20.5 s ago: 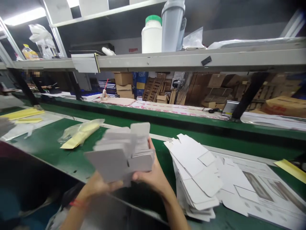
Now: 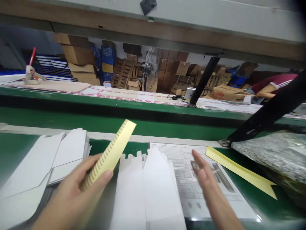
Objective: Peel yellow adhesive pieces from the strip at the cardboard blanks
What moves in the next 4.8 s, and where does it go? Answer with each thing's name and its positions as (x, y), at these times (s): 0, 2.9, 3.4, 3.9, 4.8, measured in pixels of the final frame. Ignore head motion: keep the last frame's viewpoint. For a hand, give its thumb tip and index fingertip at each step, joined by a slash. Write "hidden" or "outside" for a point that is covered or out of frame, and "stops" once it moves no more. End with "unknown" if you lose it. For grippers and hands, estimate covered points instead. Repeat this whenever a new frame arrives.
stack of white cardboard blanks: (146, 193) (146, 193) (155, 194) (171, 196) (171, 196)
yellow printed sticker strip: (106, 160) (176, 160) (181, 165) (186, 172) (166, 166)
right hand: (196, 167)/(189, 151) (195, 169)/(184, 166) unknown

